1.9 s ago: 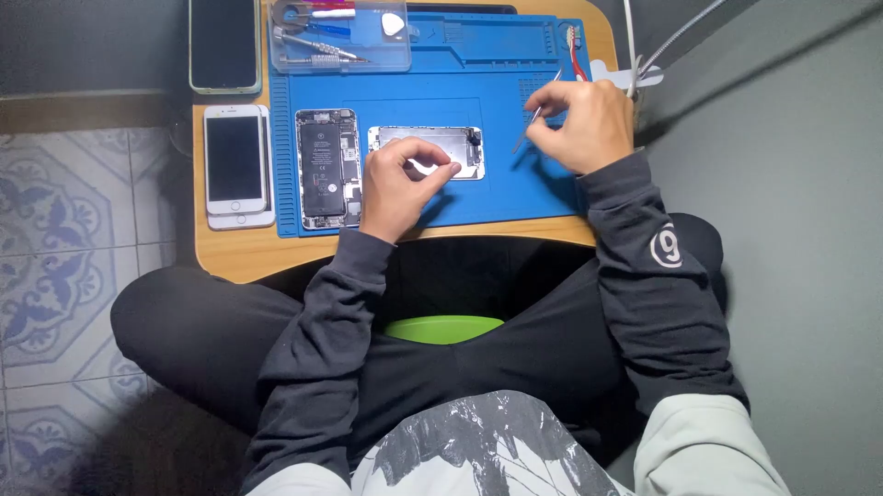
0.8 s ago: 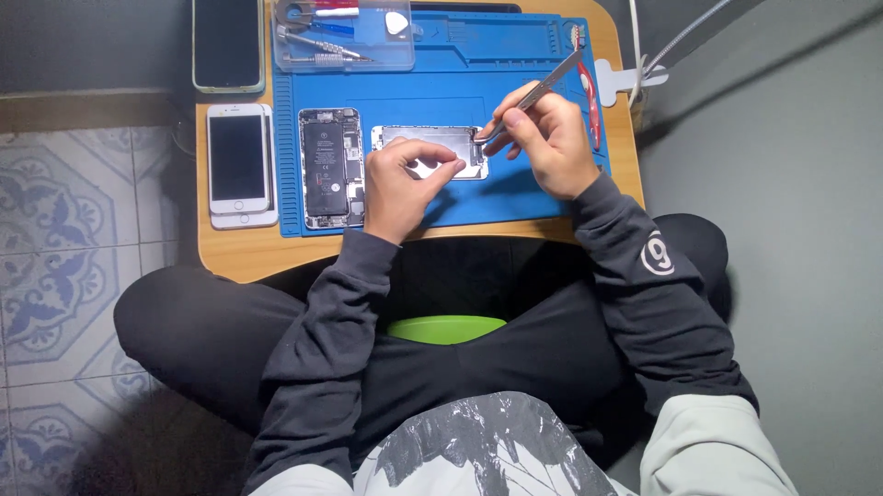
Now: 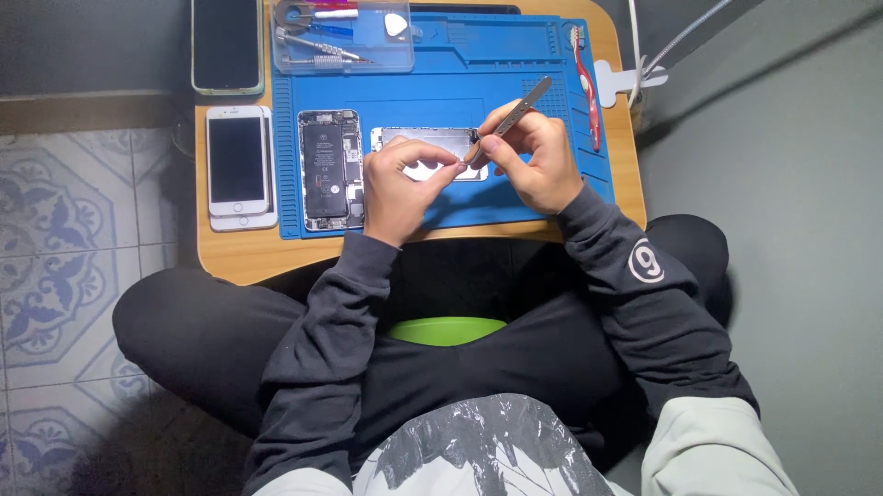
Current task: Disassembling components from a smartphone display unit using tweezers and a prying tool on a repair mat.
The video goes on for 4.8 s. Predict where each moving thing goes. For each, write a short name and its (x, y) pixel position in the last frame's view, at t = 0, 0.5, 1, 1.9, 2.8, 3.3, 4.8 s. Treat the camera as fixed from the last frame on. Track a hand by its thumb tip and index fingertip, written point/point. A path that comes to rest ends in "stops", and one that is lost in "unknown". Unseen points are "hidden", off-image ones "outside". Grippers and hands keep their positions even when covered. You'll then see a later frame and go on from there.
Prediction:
metal tweezers: (506, 121) (507, 124) (506, 125) (507, 123) (508, 134) (504, 149) (499, 155)
left hand: (460, 161)/(456, 161) (463, 163)/(457, 162) (464, 167)/(459, 164) (460, 163)/(463, 162) (455, 149)/(457, 151) (450, 146)/(448, 146) (445, 151)/(446, 151)
right hand: (481, 138)/(478, 136) (476, 138)/(476, 139) (474, 142)/(472, 142) (476, 141)/(473, 140) (478, 143)/(476, 140) (468, 149)/(466, 151) (465, 153)/(463, 157)

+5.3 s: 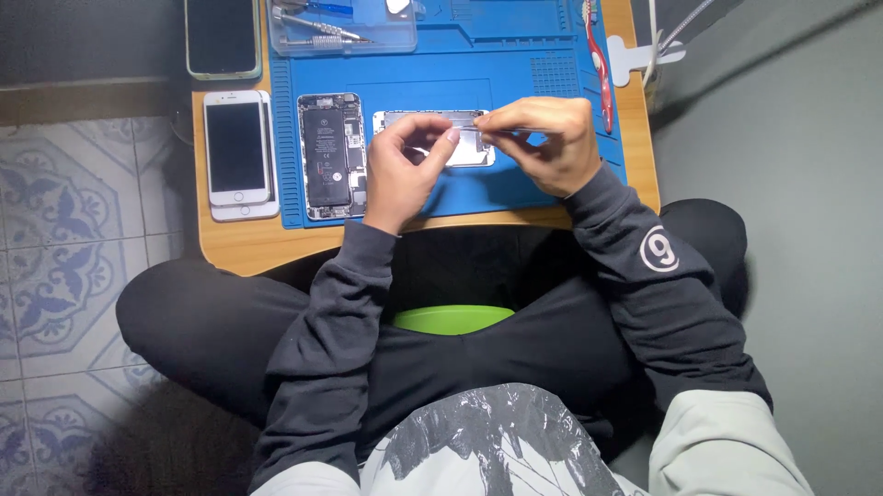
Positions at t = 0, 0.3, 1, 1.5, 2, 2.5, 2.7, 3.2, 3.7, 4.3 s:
metal tweezers: (508, 130) (585, 32) (575, 25) (574, 24) (579, 23) (572, 24) (572, 25) (595, 39) hidden hidden
left hand: (457, 133)/(453, 125) (428, 131)/(414, 109) (430, 161)/(404, 112) (430, 162)/(406, 114) (430, 162)/(406, 114) (429, 162)/(407, 115) (430, 162)/(406, 115) (434, 157)/(402, 114) (432, 159)/(390, 109) (432, 161)/(401, 110)
right hand: (478, 128)/(479, 134) (557, 31)/(559, 34) (554, 29)/(554, 35) (555, 28)/(554, 37) (558, 27)/(558, 36) (553, 29)/(553, 36) (553, 29)/(555, 37) (579, 35)/(575, 36) (576, 79)/(570, 53) (576, 82)/(578, 65)

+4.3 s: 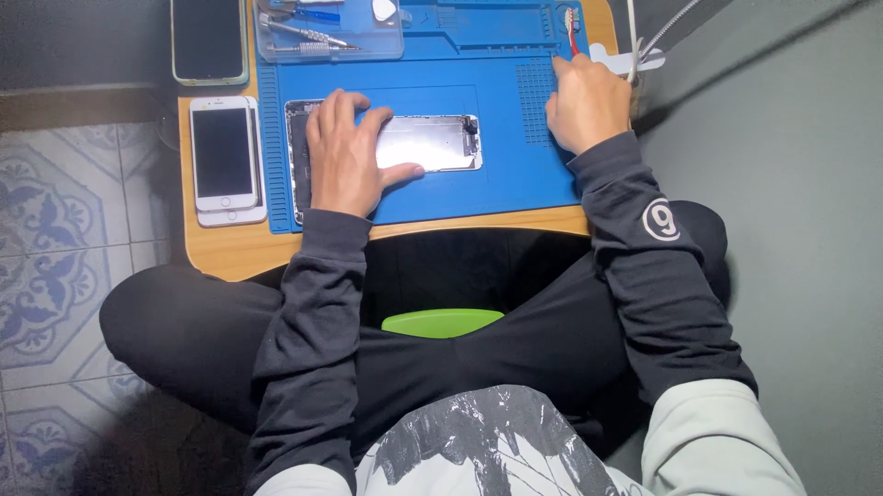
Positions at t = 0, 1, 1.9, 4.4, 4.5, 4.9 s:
smartphone display unit: (421, 143) (419, 135) (430, 137) (446, 133) stops
small blue screwdriver: hidden hidden hidden hidden (472, 15) (501, 86)
left hand: (419, 167)/(388, 116) (417, 161)/(374, 104) (390, 114)/(389, 107) (403, 123)/(406, 119) stops
right hand: (560, 89)/(561, 73) (453, 173)/(457, 103) (464, 139)/(476, 134) unknown

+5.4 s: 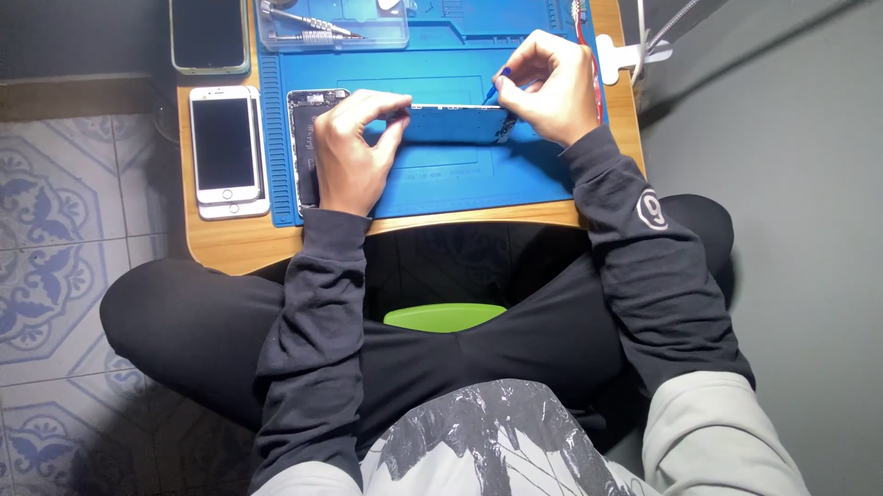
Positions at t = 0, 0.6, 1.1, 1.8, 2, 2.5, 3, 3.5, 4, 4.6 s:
small blue screwdriver: (498, 84) (508, 53) (514, 62) (526, 27) (476, 50) (427, 78) (424, 84) stops
left hand: (406, 114)/(412, 103) (409, 116)/(410, 118) (412, 114)/(408, 120) (413, 113)/(406, 113) (421, 119)/(417, 118) stops
right hand: (495, 78)/(509, 76) (508, 41)/(525, 15) (507, 60)/(517, 43) (510, 43)/(536, 7) (459, 71)/(488, 8) (413, 104)/(429, 38) (413, 106)/(424, 50) (414, 105)/(427, 52) stops

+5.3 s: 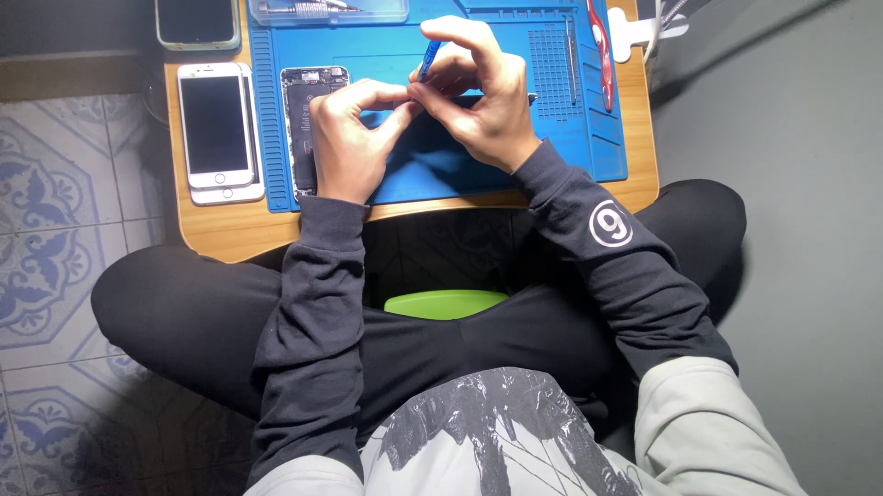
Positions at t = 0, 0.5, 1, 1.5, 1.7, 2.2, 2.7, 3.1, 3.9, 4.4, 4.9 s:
right hand: (408, 85)/(428, 31) (411, 84)/(430, 26) (411, 85)/(428, 27) (409, 86)/(424, 27) (410, 82)/(419, 28) (412, 82)/(414, 33) stops

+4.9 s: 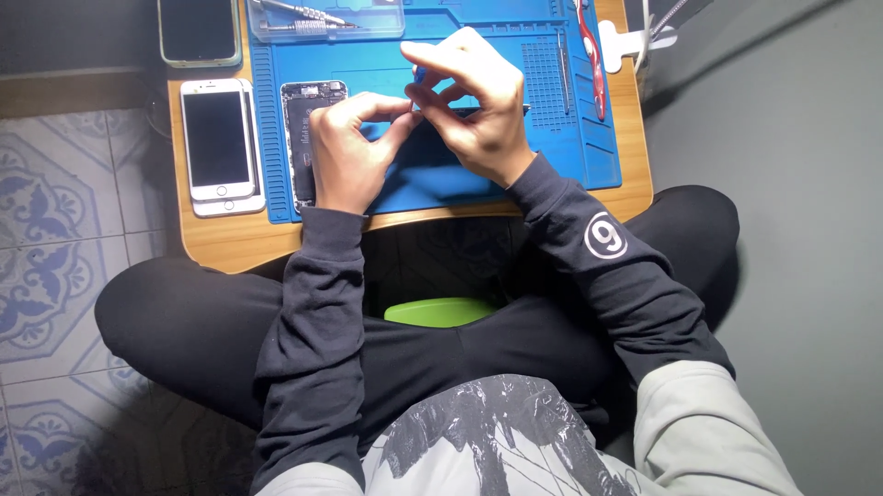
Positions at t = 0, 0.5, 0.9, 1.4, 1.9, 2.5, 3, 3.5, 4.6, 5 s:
small blue screwdriver: (419, 76) (417, 73) (415, 77) (415, 73) (418, 74) (427, 64) (434, 54) (446, 50) (452, 45) (522, 38)
right hand: (410, 84)/(405, 48) (413, 81)/(399, 46) (409, 81)/(398, 52) (418, 77)/(399, 47) (418, 77)/(399, 51) (421, 77)/(418, 33) (425, 69)/(431, 23) (437, 60)/(448, 18) (440, 56)/(455, 23) (518, 56)/(494, 40)

